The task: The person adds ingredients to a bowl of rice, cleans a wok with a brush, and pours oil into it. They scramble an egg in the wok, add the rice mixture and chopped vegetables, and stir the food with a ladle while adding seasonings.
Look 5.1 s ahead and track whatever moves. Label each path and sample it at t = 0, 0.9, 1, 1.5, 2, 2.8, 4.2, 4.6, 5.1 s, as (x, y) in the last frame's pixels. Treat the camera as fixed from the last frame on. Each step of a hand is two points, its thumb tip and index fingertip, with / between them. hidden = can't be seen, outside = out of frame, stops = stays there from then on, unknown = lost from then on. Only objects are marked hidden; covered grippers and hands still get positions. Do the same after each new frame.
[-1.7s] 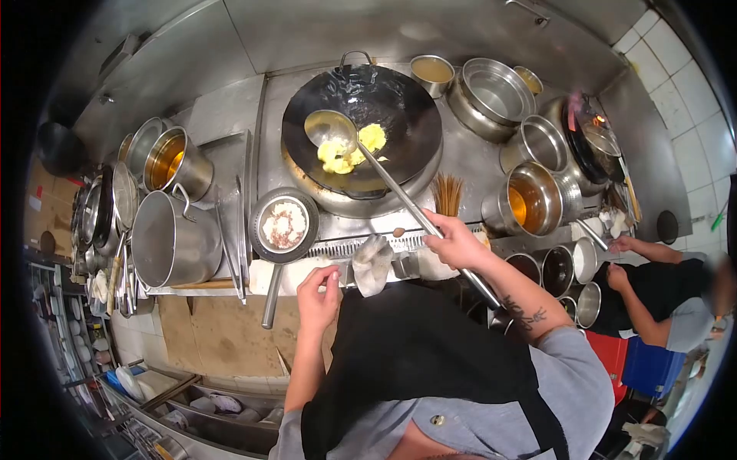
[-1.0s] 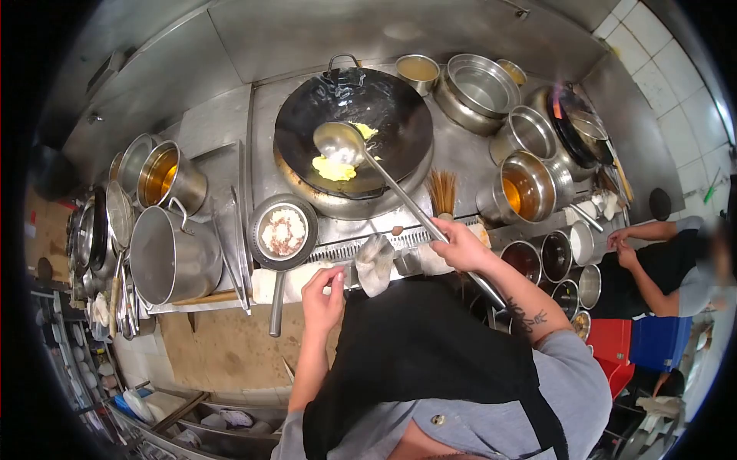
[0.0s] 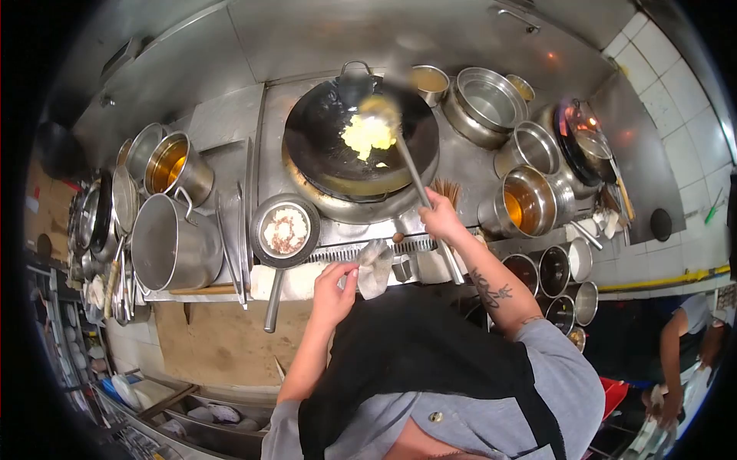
long-handled steel ladle: (407, 156) (392, 175) (407, 156) (391, 186) (451, 205) (435, 185) (405, 169) (378, 182) (409, 182)
black wok: (362, 137) (362, 137) (362, 137) (362, 137) (367, 173) (363, 146) (362, 135) stops
small steel rice bowl: (284, 229) (284, 229) (284, 229) (284, 229) (284, 229) (284, 229) (281, 229) (270, 226) (310, 126)
left hand: (353, 272)/(356, 267) (330, 270)/(333, 265) (330, 272)/(333, 267) (357, 244)/(357, 239) (408, 234)/(394, 241) (401, 211)/(388, 216) (277, 243)/(277, 246) (260, 250)/(260, 245) (303, 142)/(295, 145)
right hand: (423, 212)/(424, 192) (427, 232)/(421, 211) (426, 204)/(425, 179) (433, 245)/(423, 218) (537, 250)/(517, 220) (499, 221)/(483, 195) (415, 213)/(412, 198) (397, 231)/(394, 211) (415, 243)/(415, 221)

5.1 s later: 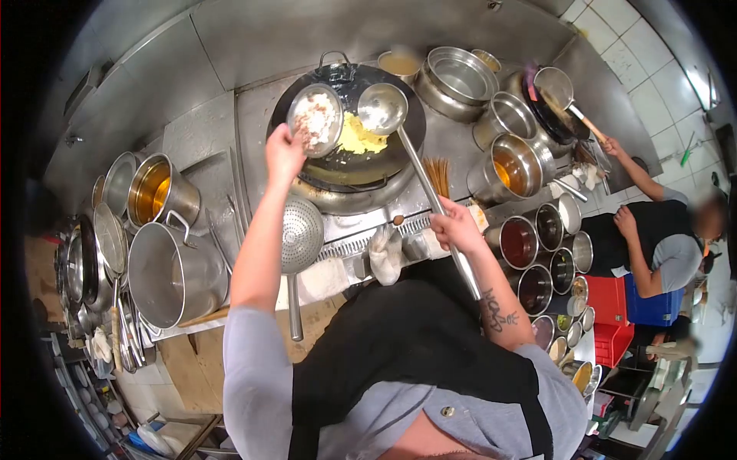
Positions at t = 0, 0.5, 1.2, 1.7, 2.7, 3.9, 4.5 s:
long-handled steel ladle: (416, 162) (435, 123) (397, 159) (391, 157) (397, 130) (424, 152) (397, 125)
small steel rice bowl: (314, 120) (329, 106) outside outside hidden hidden hidden
white cloth: (385, 254) (385, 254) (385, 254) (385, 254) (370, 224) (385, 201) (384, 188)
left hand: (299, 139)/(292, 144) (316, 126)/(312, 131) outside (317, 308)/(312, 302) (359, 213)/(368, 211) (379, 185)/(382, 187) (373, 175)/(371, 177)
right hand: (432, 219)/(427, 199) (459, 214)/(460, 187) (423, 187)/(420, 177) (425, 183)/(418, 175) (419, 160)/(416, 146) (474, 169)/(463, 155) (430, 90)/(417, 97)

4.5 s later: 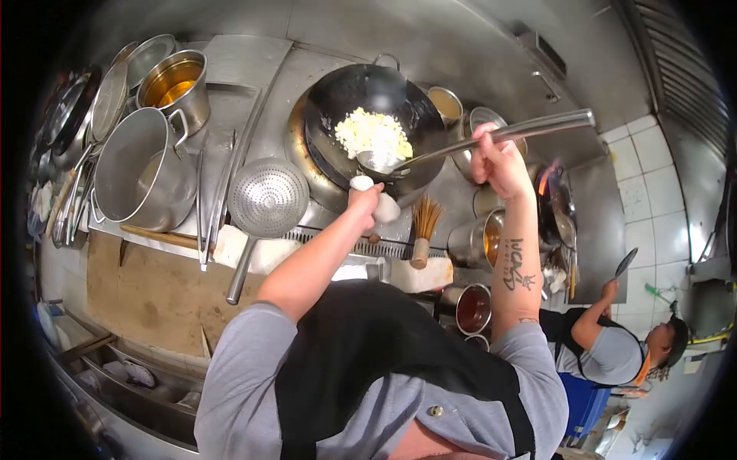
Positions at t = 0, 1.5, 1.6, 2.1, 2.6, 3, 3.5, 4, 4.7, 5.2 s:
long-handled steel ladle: (443, 152) (450, 97) (431, 103) (442, 130) (451, 119) (426, 127) (445, 109) (404, 196) stops
black wok: (375, 131) (374, 129) (379, 128) (379, 141) (381, 160) (385, 146) (377, 134) stops
white cloth: (380, 204) (365, 202) (368, 202) (377, 221) (367, 264) (374, 225) (365, 206) (339, 233) (308, 264) (330, 262)
left hand: (379, 186)/(375, 187) (370, 185)/(374, 190) (376, 179)/(378, 184) (380, 201)/(382, 201) (371, 245)/(373, 242) (378, 209)/(384, 212) (378, 193)/(387, 199) (338, 225)/(343, 223) (307, 257)/(313, 251) (333, 254)/(336, 249)
right hand: (490, 138)/(471, 138) (545, 49)/(531, 71) (479, 64)/(474, 84) (496, 75)/(497, 88) (530, 57)/(529, 78) (478, 78)/(474, 93) (512, 66)/(511, 82) (411, 277)/(411, 281) (416, 304)/(416, 304) (427, 303)/(427, 300)

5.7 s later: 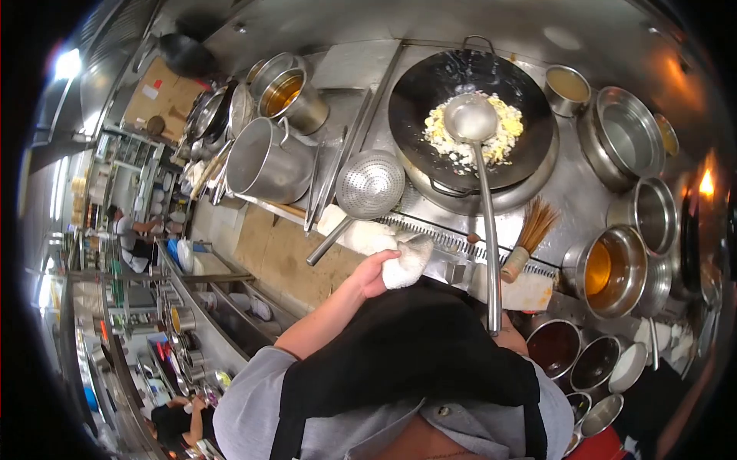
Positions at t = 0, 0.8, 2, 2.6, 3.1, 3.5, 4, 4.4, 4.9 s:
long-handled steel ladle: (486, 193) (486, 193) (489, 117) (443, 232) stops
black wok: (471, 121) (475, 120) (461, 145) (422, 146) (417, 142) (417, 143) (414, 141) (419, 144) (447, 141)
white cloth: (407, 261) (434, 203) (421, 246) (368, 240) (364, 240) (364, 240) (358, 237) (366, 240) (401, 233)
left hand: (397, 253)/(412, 252) (430, 181)/(445, 194) (418, 227)/(427, 226) (369, 230)/(377, 232) (372, 225)/(389, 229) (366, 226)/(385, 231) (358, 225)/(375, 229) (369, 228)/(381, 236) (404, 218)/(412, 221)
right hand: (495, 320)/(498, 316) (476, 318)/(484, 319) outside (481, 312)/(482, 308) (489, 294)/(490, 297) (493, 295)/(495, 297) (490, 306)/(497, 307) (488, 305)/(495, 307) (478, 282)/(519, 244)

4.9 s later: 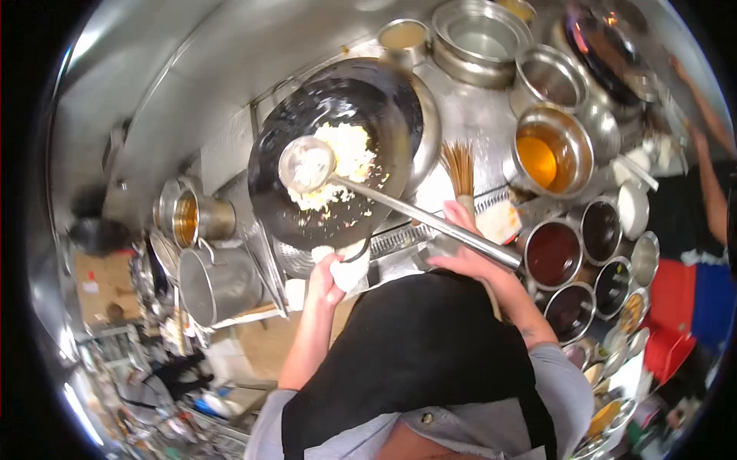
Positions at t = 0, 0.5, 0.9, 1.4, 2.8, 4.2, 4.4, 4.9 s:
long-handled steel ladle: (386, 200) (315, 97) (301, 114) (302, 155) (309, 118) (319, 134) (297, 123) (339, 88)
black wok: (330, 164) (315, 140) (316, 143) (325, 159) (317, 144) (328, 158) (330, 176) (315, 146)
white cloth: (347, 269) (340, 215) (350, 216) (368, 234) (358, 212) (365, 227) (374, 270) (352, 217)
left hand: (339, 256)/(347, 252) (329, 198)/(339, 195) (343, 200)/(351, 198) (356, 220)/(366, 218) (351, 202)/(358, 197) (350, 218)/(360, 214) (365, 258)/(372, 250) (336, 203)/(345, 202)
right hand: (434, 261)/(442, 205) (282, 55)/(302, 77) (259, 97)/(274, 108) (224, 90)/(241, 103) (267, 66)/(282, 73) (257, 77)/(267, 87) (209, 22)/(234, 37) (300, 13)/(314, 28)

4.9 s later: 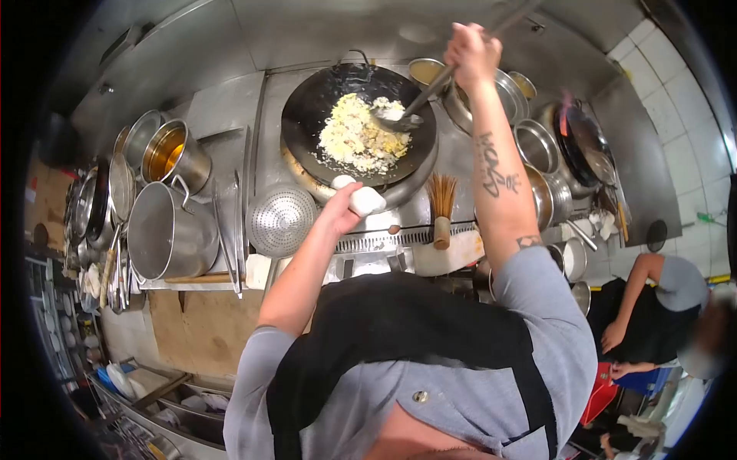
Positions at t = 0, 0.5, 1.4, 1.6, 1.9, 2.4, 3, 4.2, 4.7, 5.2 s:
long-handled steel ladle: (433, 86) (418, 88) (359, 71) (369, 78) (367, 79) (395, 99) (372, 99) (424, 107) (432, 89) (427, 96)
black wok: (358, 124) (359, 126) (352, 126) (352, 126) (352, 128) (353, 128) (353, 129) (380, 165) (374, 153) (368, 127)
white cloth: (364, 199) (365, 200) (369, 197) (368, 197) (369, 198) (372, 198) (370, 197) (379, 268) (370, 239) (365, 201)
left hand: (356, 181)/(361, 184) (361, 183)/(365, 184) (364, 184)/(366, 185) (364, 185)/(366, 185) (363, 182)/(364, 181) (366, 186)/(368, 186) (364, 184)/(366, 185) (373, 245)/(379, 238) (364, 224)/(372, 222) (358, 186)/(364, 188)
right hand: (458, 27)/(463, 42) (419, 31)/(430, 47) (355, 24)/(369, 34) (356, 30)/(371, 37) (358, 29)/(377, 36) (419, 51)/(427, 62) (389, 36)/(406, 47) (448, 14)/(449, 25) outside/(463, 15) (443, 22)/(448, 39)

